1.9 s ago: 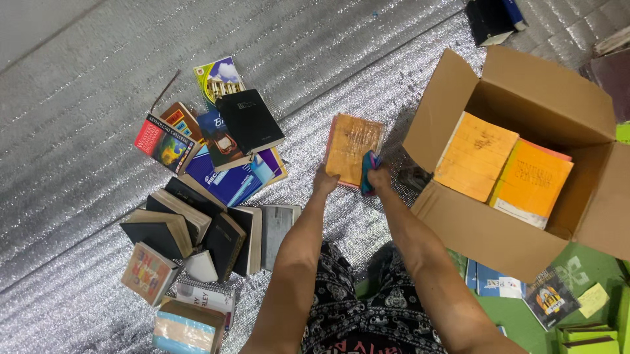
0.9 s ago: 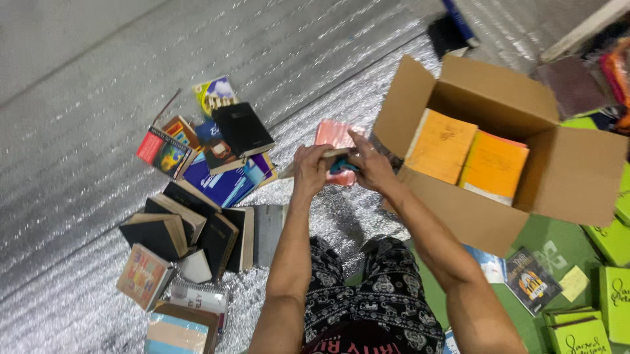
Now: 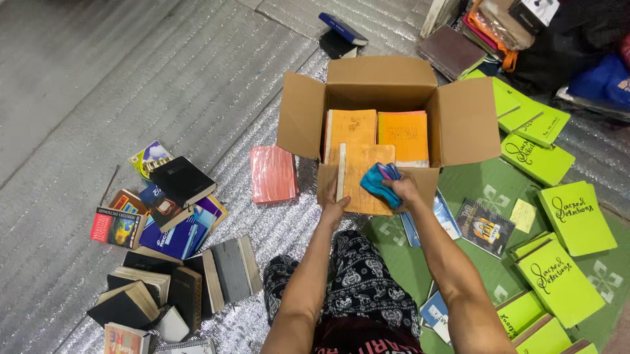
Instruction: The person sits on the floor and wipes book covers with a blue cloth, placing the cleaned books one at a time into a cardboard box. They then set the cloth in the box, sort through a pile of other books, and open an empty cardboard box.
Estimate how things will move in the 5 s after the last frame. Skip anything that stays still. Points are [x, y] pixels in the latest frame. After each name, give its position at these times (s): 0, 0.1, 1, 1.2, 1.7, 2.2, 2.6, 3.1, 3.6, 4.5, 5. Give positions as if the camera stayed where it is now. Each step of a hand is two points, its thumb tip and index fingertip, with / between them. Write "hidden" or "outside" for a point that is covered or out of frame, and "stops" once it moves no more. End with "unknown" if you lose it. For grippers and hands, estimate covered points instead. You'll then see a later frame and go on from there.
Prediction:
blue cloth: [380, 183] [385, 177] [338, 172] [345, 162] [367, 169] [371, 160] [326, 178] [332, 185] [365, 144] [425, 145] [432, 154]
worn yellow-orange book: [365, 178] [366, 179] [367, 175] [366, 177] [362, 175] [362, 175] [365, 172] [366, 170] [364, 143] [382, 166] [388, 176]
left hand: [351, 196]/[335, 173] [350, 197]/[335, 175] [353, 205]/[339, 184] [349, 205]/[335, 185] [343, 196]/[337, 183] [342, 195]/[338, 183] [342, 195]/[339, 183] [341, 193]/[336, 182] [346, 182]/[345, 170] [371, 200]/[377, 183] [365, 194]/[352, 186]
right hand: [381, 179]/[384, 167] [390, 171]/[392, 157] [351, 186]/[341, 177] [361, 174]/[346, 164] [375, 187]/[367, 173] [376, 177]/[371, 160] [337, 186]/[327, 176] [344, 201]/[334, 186] [376, 171]/[368, 149] [415, 146]/[424, 135] [416, 163]/[427, 151]

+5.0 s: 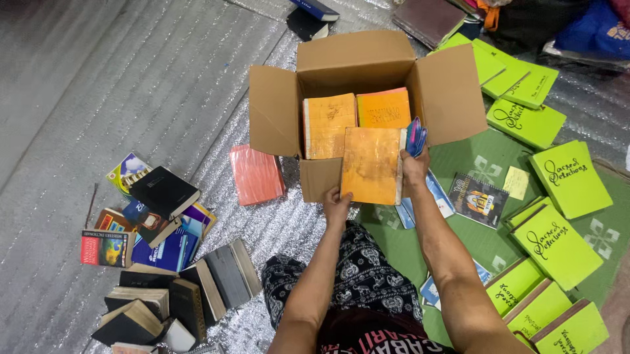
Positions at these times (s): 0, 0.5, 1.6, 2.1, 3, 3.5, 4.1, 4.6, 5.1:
blue cloth: [415, 138] [363, 171] [389, 140] [383, 161] [431, 106] [410, 113] [412, 113] [345, 138] [268, 175]
worn yellow-orange book: [373, 165] [375, 161] [379, 162] [376, 161] [396, 111] [385, 122] stops
left hand: [352, 187]/[339, 179] [351, 183]/[344, 166] [357, 186]/[349, 171] [357, 187]/[355, 173] [379, 135]/[362, 118] [371, 137]/[360, 115] [383, 149]/[371, 149] [338, 148]/[325, 130] [251, 180]/[239, 179]
right hand: [401, 149]/[411, 135] [379, 183]/[367, 168] [397, 155]/[390, 144] [392, 176]/[387, 162] [418, 115]/[414, 110] [401, 118]/[413, 116] [402, 110]/[418, 116] [342, 138]/[343, 130] [260, 173]/[265, 162]

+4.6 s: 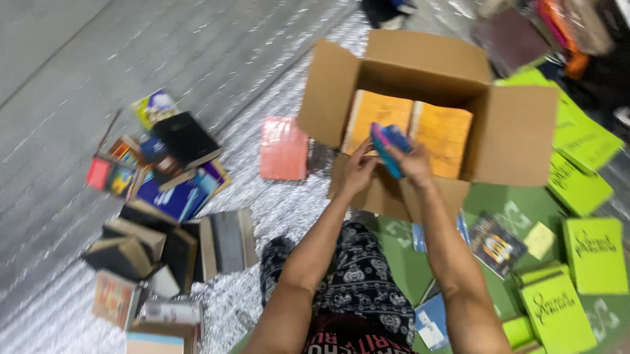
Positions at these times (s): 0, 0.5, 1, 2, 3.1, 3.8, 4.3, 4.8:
blue cloth: [390, 148] [298, 159] [294, 167] [388, 179] [363, 155] [355, 183] [372, 143] [411, 154]
coral plastic-covered book: [283, 148] [283, 148] [286, 145] [358, 162] [385, 177] stops
left hand: [379, 156]/[373, 133] [279, 159]/[267, 153] [273, 166]/[261, 159] [343, 193]/[334, 164] [365, 202]/[355, 172] [356, 190]/[352, 172] [353, 193]/[351, 169] [351, 196]/[355, 171]
right hand: [387, 147]/[390, 139] [290, 155]/[298, 144] [291, 163]/[297, 159] [385, 180]/[390, 169] [368, 172]/[361, 154] [359, 206]/[357, 186] [368, 149]/[370, 139] [408, 167]/[410, 155]

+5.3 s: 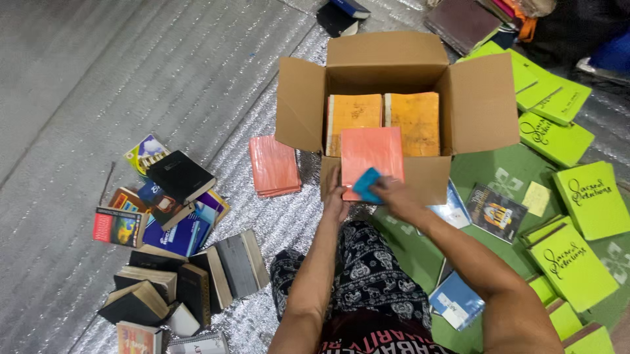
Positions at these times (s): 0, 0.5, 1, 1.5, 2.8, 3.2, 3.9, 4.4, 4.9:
blue cloth: [368, 185] [393, 159] [415, 126] [417, 124] [384, 154] [351, 167] [441, 158] [445, 137] [451, 143]
coral plastic-covered book: [372, 163] [366, 161] [381, 161] [376, 175] [376, 165] [377, 164] [412, 137] [412, 118] [411, 126]
left hand: [347, 187]/[339, 163] [342, 160]/[347, 149] [354, 176]/[350, 164] [356, 186]/[347, 170] [354, 188]/[348, 160] [353, 185]/[348, 161] [423, 198]/[423, 164] [394, 142]/[386, 120] [393, 151]/[382, 124]
right hand: [380, 196]/[368, 184] [406, 174]/[395, 158] [407, 142]/[409, 129] [416, 129]/[417, 119] [398, 169]/[383, 155] [365, 183]/[354, 170] [423, 156]/[429, 146] [432, 125]/[438, 120] [449, 146]/[462, 142]

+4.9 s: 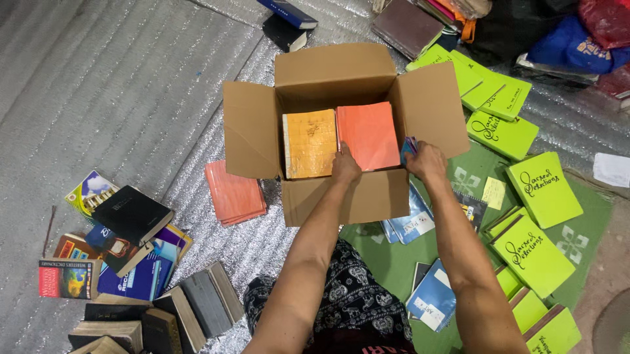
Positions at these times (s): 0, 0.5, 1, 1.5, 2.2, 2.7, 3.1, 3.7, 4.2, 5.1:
blue cloth: [408, 149] [350, 153] [237, 199] [251, 197] [246, 221] [358, 183] [321, 172] [292, 180] [319, 200] [337, 190]
coral plastic-covered book: [234, 192] [234, 192] [234, 192] [233, 180] [203, 216] [325, 168] [332, 177] stops
left hand: [354, 162]/[339, 136] [332, 159]/[328, 144] [228, 201]/[223, 194] [233, 197]/[214, 194] [216, 246]/[203, 230] [320, 200]/[303, 174] [325, 209]/[302, 182] [320, 211]/[300, 184] [317, 210]/[298, 183] [320, 210]/[303, 186]
right hand: [406, 154]/[418, 148] [349, 154]/[354, 140] [226, 198]/[230, 191] [243, 194]/[250, 186] [237, 220]/[236, 215] [355, 180]/[358, 171] [327, 178]/[323, 172] [305, 194]/[289, 180] [336, 212]/[318, 196] [345, 207]/[332, 191]

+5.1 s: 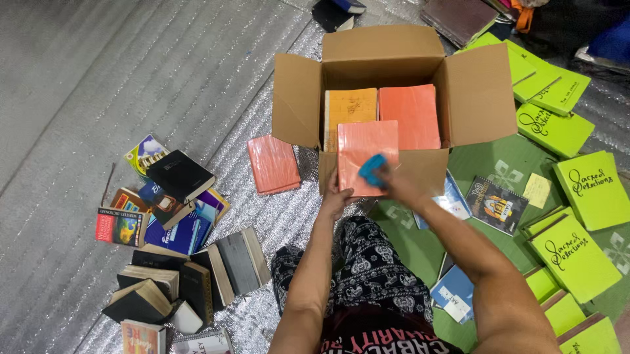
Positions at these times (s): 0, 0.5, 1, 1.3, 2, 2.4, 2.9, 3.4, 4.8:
blue cloth: [373, 170] [322, 177] [323, 164] [408, 89] [390, 152] [393, 167] [337, 140] [333, 123] [407, 109]
coral plastic-covered book: [368, 158] [360, 151] [355, 120] [357, 147] [312, 143] [307, 179] [327, 173] [335, 166] [391, 145]
left hand: [355, 188]/[340, 164] [339, 172]/[334, 163] [342, 166]/[334, 150] [336, 189]/[336, 167] [280, 198]/[292, 171] [289, 199]/[299, 173] [287, 180]/[313, 160] [290, 163]/[315, 144] [363, 169]/[393, 159]
right hand: [380, 187]/[369, 170] [337, 187]/[321, 177] [342, 172]/[327, 162] [404, 86]/[408, 71] [367, 163]/[370, 144] [389, 173]/[393, 156] [358, 158]/[341, 129] [349, 152]/[333, 125] [423, 110]/[404, 107]

